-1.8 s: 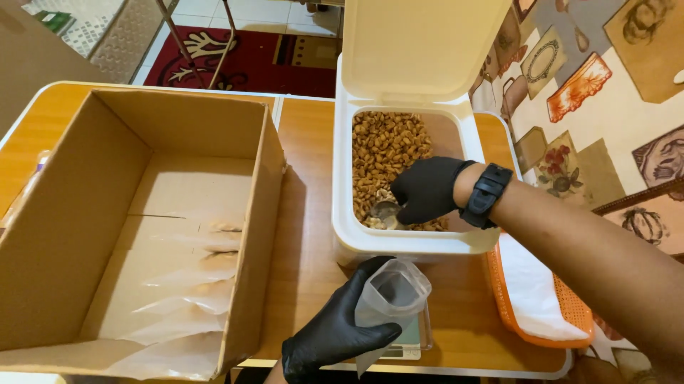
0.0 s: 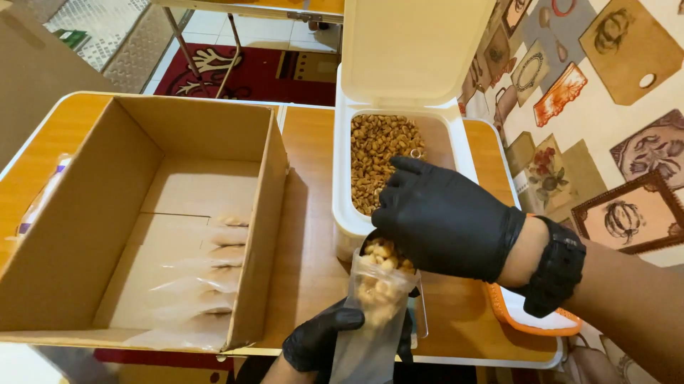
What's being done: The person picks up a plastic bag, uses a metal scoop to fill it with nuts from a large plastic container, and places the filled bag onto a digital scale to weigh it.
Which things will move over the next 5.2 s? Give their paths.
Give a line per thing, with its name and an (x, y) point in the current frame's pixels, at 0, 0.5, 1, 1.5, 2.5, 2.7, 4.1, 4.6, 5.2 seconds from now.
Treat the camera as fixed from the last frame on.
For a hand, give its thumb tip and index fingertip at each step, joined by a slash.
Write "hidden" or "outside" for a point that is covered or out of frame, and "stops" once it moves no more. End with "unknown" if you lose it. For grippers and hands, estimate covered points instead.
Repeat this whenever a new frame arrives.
clear plastic bag: (372, 315) (370, 304) (368, 296) (350, 285) (383, 297) (384, 295) (345, 287) (358, 284) (351, 280)
metal scoop: (387, 252) (399, 293) (400, 275) (433, 176) (380, 207) (375, 210) (406, 191) (406, 236) (414, 210)
right hand: (397, 228)/(402, 234) (403, 263)/(404, 270) (424, 234)/(428, 240) (473, 153)/(473, 153) (392, 193)/(381, 193) (389, 208)/(378, 204) (423, 163)/(399, 169) (433, 220)/(430, 215) (466, 184)/(443, 178)

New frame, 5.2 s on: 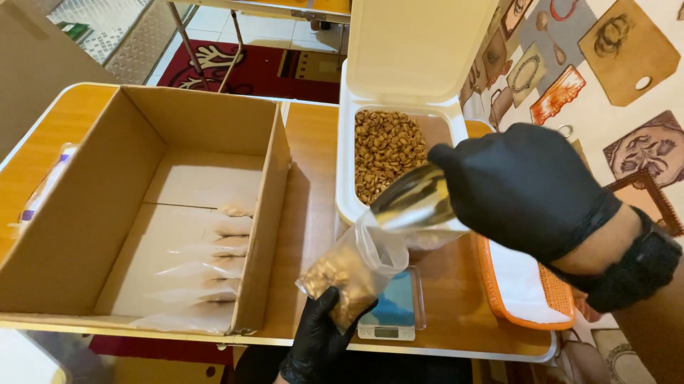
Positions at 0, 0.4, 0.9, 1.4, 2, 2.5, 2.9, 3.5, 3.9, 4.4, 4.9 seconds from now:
clear plastic bag: (353, 271) (340, 267) (348, 274) (351, 278) (370, 295) (391, 329) (399, 307) (398, 295) stops
left hand: (336, 289)/(343, 261) (320, 288)/(328, 258) (328, 290)/(333, 260) (309, 276)/(338, 261) (343, 299)/(353, 280) (349, 293)/(377, 305) (364, 292)/(367, 275) (358, 286)/(346, 261) (384, 331)/(387, 274) (387, 331)/(375, 273) (385, 332)/(377, 268)
right hand: (468, 175)/(446, 169) (446, 186)/(438, 186) (455, 192)/(451, 198) (441, 200)/(435, 190) (427, 319)/(421, 310) (420, 357)/(407, 286) (426, 326)/(420, 278) (422, 314)/(415, 277) (416, 312)/(415, 276) (420, 302)/(414, 268) (423, 308)/(415, 275)

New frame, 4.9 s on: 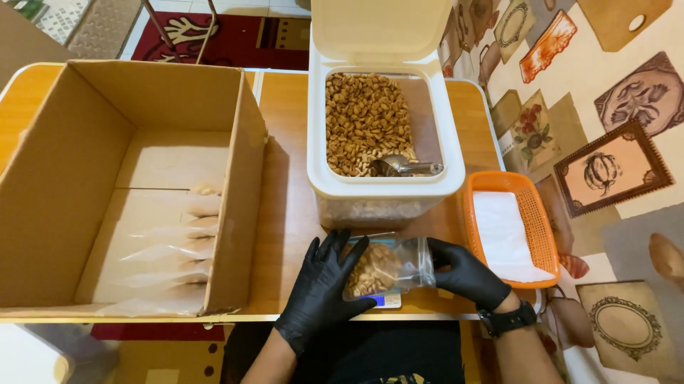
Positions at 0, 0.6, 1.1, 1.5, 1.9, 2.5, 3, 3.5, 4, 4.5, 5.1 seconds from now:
left hand: (375, 302)/(364, 240) (369, 302)/(364, 254) (370, 302)/(367, 251) (371, 300)/(354, 238) (340, 284)/(328, 241) (338, 287)/(331, 248) (340, 287)/(333, 250) (342, 289)/(335, 250) (343, 289)/(335, 251) (345, 290)/(340, 254) (402, 324)/(347, 258)
right hand: (412, 277)/(403, 244) (414, 277)/(404, 246) (421, 276)/(411, 250) (436, 268)/(428, 246) (463, 257)/(453, 240) (451, 262)/(442, 254) (446, 266)/(437, 259) (448, 264)/(441, 258) (439, 268)/(432, 265) (427, 267)/(429, 276) (391, 262)/(393, 265)

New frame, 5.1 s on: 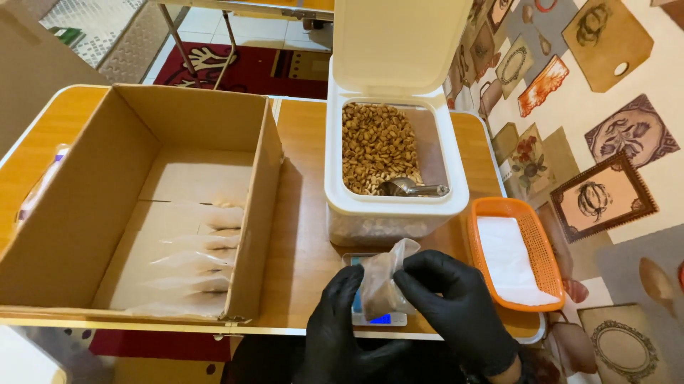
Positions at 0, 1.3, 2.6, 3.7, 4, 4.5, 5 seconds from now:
clear plastic bag: (384, 282) (383, 298) (380, 324) (378, 320) stops
left hand: (407, 339)/(356, 272) (366, 280)/(373, 267) (387, 288)/(383, 291) (391, 266)/(383, 266) (395, 259)/(374, 258) (391, 264)/(380, 262) (392, 272)/(388, 252)
right hand: (397, 277)/(399, 280) (379, 332)/(380, 301) (381, 359)/(379, 326) (381, 353)/(377, 325) (381, 352)/(378, 322) (381, 355)/(379, 325) (379, 358)/(376, 323)

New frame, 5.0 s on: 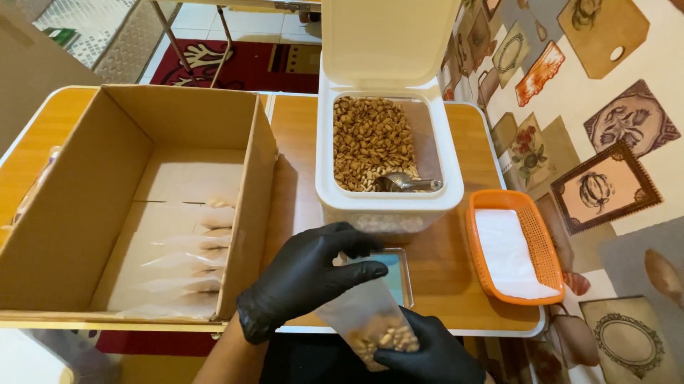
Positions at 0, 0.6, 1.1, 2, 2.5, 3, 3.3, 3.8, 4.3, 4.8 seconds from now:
clear plastic bag: (369, 318) (401, 295) (401, 307) (380, 292) (373, 295) (381, 284) (370, 290) (383, 287) (383, 296) (390, 293)
left hand: (383, 270)/(381, 249) (377, 295)/(384, 267) (372, 301)/(383, 293) (350, 283)/(346, 279) (351, 279)/(351, 271) (347, 274)/(344, 267) (319, 316)/(352, 227) (360, 307)/(373, 292) (386, 330)/(386, 299) (384, 331)/(385, 301)
right hand: (375, 355)/(372, 320) (392, 334)/(395, 303) (432, 288)/(421, 288) (432, 276)/(426, 267) (416, 278)/(411, 274) (428, 269)/(421, 262) (412, 259)/(407, 255) (429, 221)/(418, 207) (367, 233)/(384, 234) (419, 177)/(439, 195)

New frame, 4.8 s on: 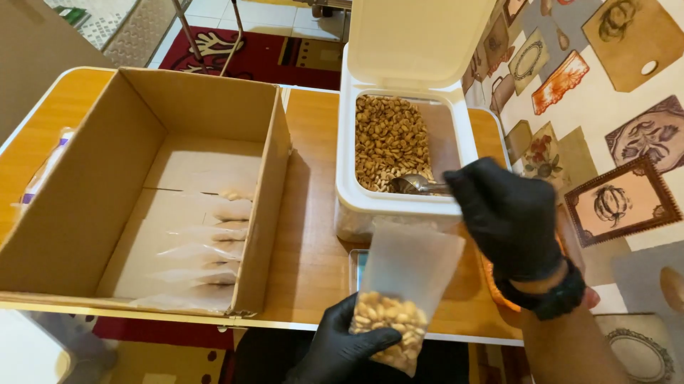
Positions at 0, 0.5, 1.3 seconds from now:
clear plastic bag: (404, 294) (377, 275) (391, 301)
left hand: (399, 333)/(398, 302) (386, 314)/(374, 284) (390, 335)/(385, 303)
right hand: (447, 180)/(465, 200) (407, 285)/(404, 278) (452, 233)/(435, 226)

